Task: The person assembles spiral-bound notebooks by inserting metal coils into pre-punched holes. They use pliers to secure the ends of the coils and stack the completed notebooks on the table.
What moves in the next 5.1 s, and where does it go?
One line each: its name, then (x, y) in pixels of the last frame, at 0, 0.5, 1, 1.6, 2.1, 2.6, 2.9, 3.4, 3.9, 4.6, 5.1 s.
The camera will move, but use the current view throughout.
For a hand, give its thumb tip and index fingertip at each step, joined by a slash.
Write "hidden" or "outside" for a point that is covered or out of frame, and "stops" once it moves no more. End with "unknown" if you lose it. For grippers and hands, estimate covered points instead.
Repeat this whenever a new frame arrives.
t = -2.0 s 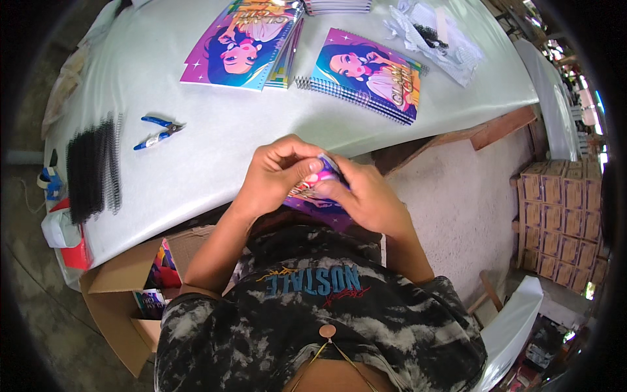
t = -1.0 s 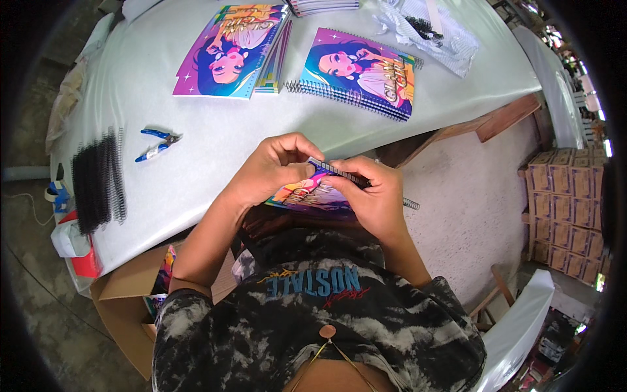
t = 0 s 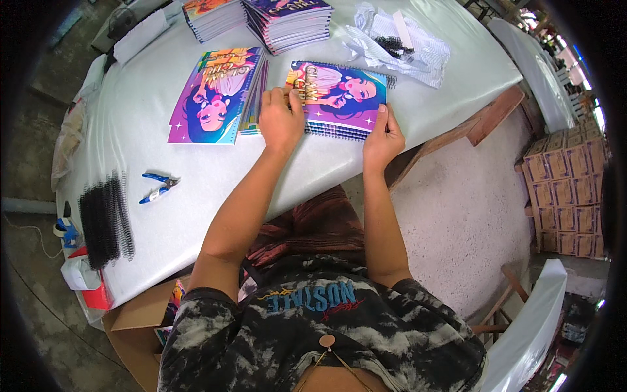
purple Glam Girl notebook: (216, 95) (212, 111) (237, 189) (233, 184) (238, 180) (238, 181) (238, 181) (239, 179) (263, 155) (266, 157) (267, 158)
black spiral coil: hidden hidden hidden hidden hidden hidden (124, 208) (125, 203) (93, 166) (180, 155) (170, 164)
left hand: (297, 94)/(291, 90) (197, 160)/(196, 140) (202, 202)/(197, 188) (126, 223)/(118, 226) (132, 227)/(129, 235) (132, 223)/(129, 232) (132, 228)/(129, 234) (112, 224)/(111, 228) (85, 205)/(83, 192) (178, 156)/(185, 166) (189, 167)/(186, 150)
right hand: (384, 108)/(386, 105) (347, 126)/(370, 102) (263, 177)/(253, 159) (266, 180)/(250, 169) (272, 175)/(259, 162) unknown

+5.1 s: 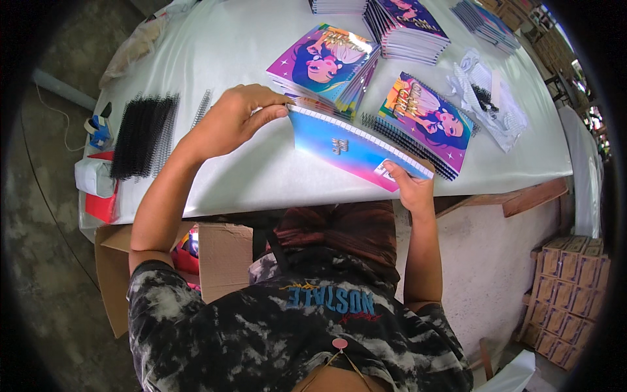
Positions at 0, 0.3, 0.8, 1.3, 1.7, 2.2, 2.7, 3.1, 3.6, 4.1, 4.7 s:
purple Glam Girl notebook: (353, 147) (347, 155) (347, 160) (337, 165) (329, 179) (332, 191) (320, 181) (341, 169) (337, 173) (325, 182) (317, 161)
black spiral coil: (263, 108) (275, 118) (279, 120) (256, 106) (246, 121) (239, 136) (234, 143) (256, 140) (305, 137) (268, 143) (274, 121)
left hand: (282, 120)/(285, 102) (279, 127)/(286, 111) (276, 123)/(282, 108) (296, 196)/(288, 135) (280, 167)/(231, 108) (298, 230)/(292, 171) (299, 216)/(281, 149) (328, 136)/(302, 122) (323, 137)/(278, 64) (312, 233)/(316, 178) (331, 236)/(325, 175)
right hand: (385, 166)/(383, 151) (381, 170)/(375, 152) (371, 183)/(366, 160) (362, 185)/(362, 162) (347, 199)/(349, 177) (341, 200)/(342, 181) (324, 205)/(318, 189) (349, 174)/(349, 154) (352, 176)/(345, 160) (338, 181)/(331, 163) (328, 185)/(324, 161)

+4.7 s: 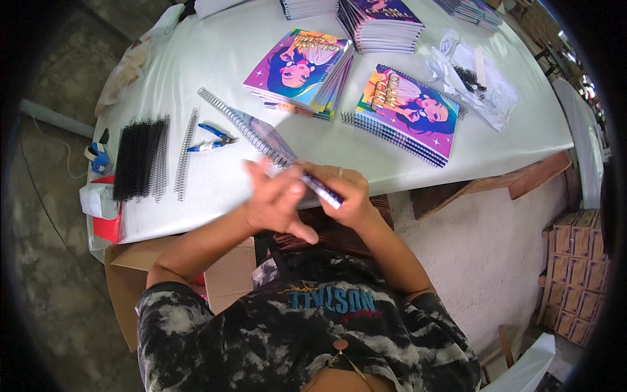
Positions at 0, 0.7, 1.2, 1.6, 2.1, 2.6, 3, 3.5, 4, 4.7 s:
purple Glam Girl notebook: (286, 160) (281, 164) (277, 146) (345, 214) (341, 189) (435, 78) (418, 102) stops
purple Glam Girl notebook: (298, 66) (298, 66) (298, 66) (298, 66) (298, 66) (298, 66) (298, 66) (296, 77) (303, 144) (312, 133)
black spiral coil: (245, 127) (260, 142) (277, 135) (346, 157) (364, 174) (420, 117) (404, 120) (395, 125) stops
black spiral coil: (184, 154) (184, 154) (184, 154) (184, 154) (184, 154) (184, 154) (184, 154) (184, 154) (184, 154) (174, 145)
left hand: (319, 232)/(303, 172) (325, 219)/(313, 177) (334, 235)/(315, 172) (325, 160)/(333, 153) (342, 170)/(349, 162) (358, 81)/(346, 65) (369, 94)/(365, 90) (266, 121)/(273, 101) (267, 148)/(268, 134) (167, 171)/(162, 172)
right hand: (310, 182)/(300, 158) (308, 180)/(295, 152) (306, 178)/(309, 139) (345, 174)/(347, 146) (349, 178)/(361, 168) (479, 130)/(493, 126) (436, 143)/(455, 140) (392, 149)/(448, 135) (337, 145)/(338, 137) (353, 140)/(350, 123)

